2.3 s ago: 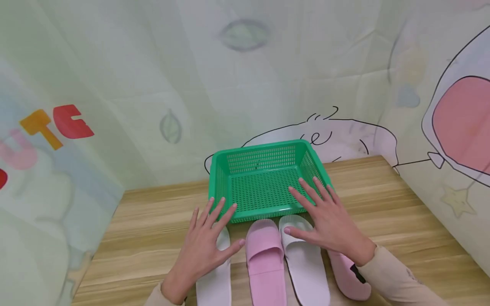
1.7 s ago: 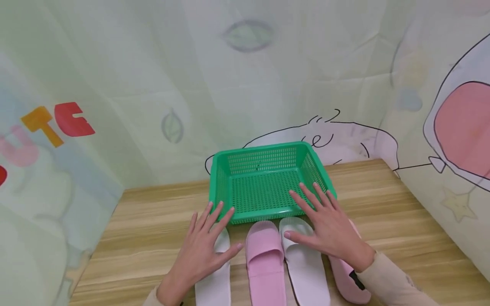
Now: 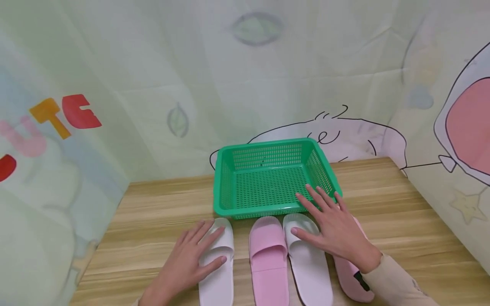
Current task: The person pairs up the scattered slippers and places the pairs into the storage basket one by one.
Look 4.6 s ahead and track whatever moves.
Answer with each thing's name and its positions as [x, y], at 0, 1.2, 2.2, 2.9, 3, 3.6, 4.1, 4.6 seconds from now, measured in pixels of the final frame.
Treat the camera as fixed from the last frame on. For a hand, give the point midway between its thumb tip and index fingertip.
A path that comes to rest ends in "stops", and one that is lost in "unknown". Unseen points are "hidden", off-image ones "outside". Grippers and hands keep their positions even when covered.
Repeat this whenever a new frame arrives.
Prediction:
left hand: [216, 240] [213, 245] [210, 243] [209, 243] [210, 242] [199, 244] stops

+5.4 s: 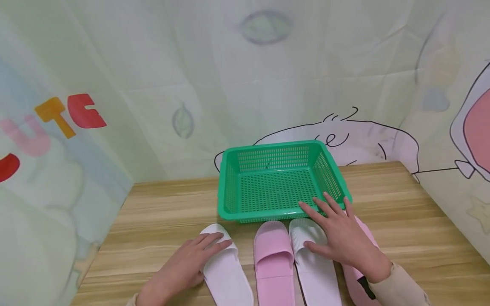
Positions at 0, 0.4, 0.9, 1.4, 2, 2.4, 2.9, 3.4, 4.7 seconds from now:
white slipper: [225, 269] [227, 270] [226, 273] [227, 274] [233, 277] [240, 280] [246, 286] [248, 289] [248, 289]
left hand: [207, 253] [207, 254] [208, 259] [207, 260] [213, 265] [220, 271] [227, 278] [230, 281] [229, 282]

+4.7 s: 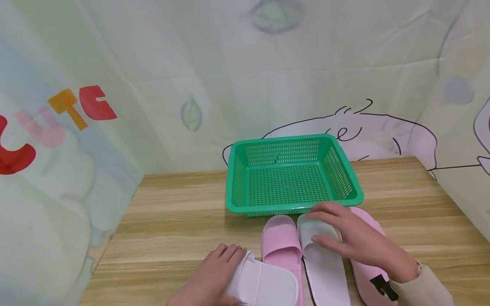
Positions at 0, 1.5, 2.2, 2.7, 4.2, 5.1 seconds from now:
white slipper: [256, 281] [256, 282] [257, 281] [256, 283] [258, 277] [255, 269]
white slipper: [324, 261] [324, 261] [324, 261] [322, 261] [321, 260] [315, 257]
right hand: [299, 228] [311, 242] [311, 243] [313, 244] [320, 242] [317, 247]

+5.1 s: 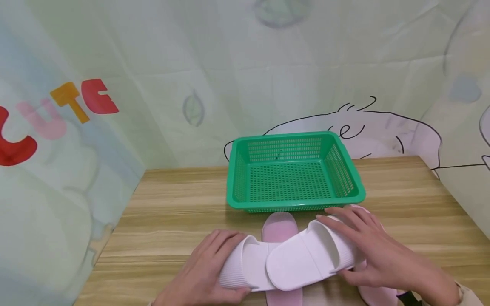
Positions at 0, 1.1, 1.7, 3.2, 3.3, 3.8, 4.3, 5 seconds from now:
white slipper: [256, 264] [250, 261] [247, 258] [260, 263] [260, 263] [266, 264] [268, 264] [271, 263]
white slipper: [315, 253] [308, 255] [306, 255] [299, 258] stops
left hand: [240, 260] [243, 258] [247, 253] [261, 258] [261, 258] [267, 258] [268, 257] [273, 258]
right hand: [318, 243] [310, 247] [306, 246] [293, 253] [293, 253] [290, 255] [287, 255] [284, 256]

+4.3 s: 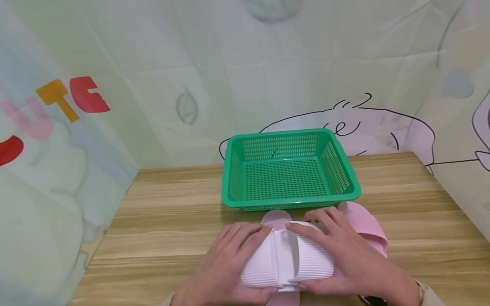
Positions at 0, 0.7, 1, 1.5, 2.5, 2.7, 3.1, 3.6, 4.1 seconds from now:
white slipper: [264, 263] [267, 262] [268, 263] [269, 262] [274, 257] [275, 256] [279, 257] [281, 261] [283, 248]
white slipper: [294, 256] [293, 256] [292, 257] [293, 257] [300, 254] [302, 254] [306, 254] [308, 258] [310, 246]
left hand: [264, 256] [269, 257] [270, 257] [271, 257] [271, 252] [263, 242] [246, 226] [240, 218] [239, 217]
right hand: [283, 254] [280, 255] [279, 255] [279, 255] [289, 253] [292, 254] [296, 255] [299, 260] [304, 247]

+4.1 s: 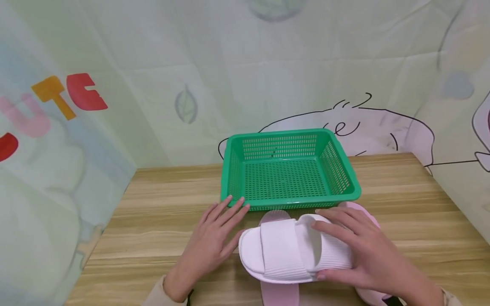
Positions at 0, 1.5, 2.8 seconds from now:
white slipper: [283, 249] [294, 218] [284, 181]
white slipper: [311, 247] [320, 215] [308, 179]
right hand: [304, 248] [312, 217] [303, 181]

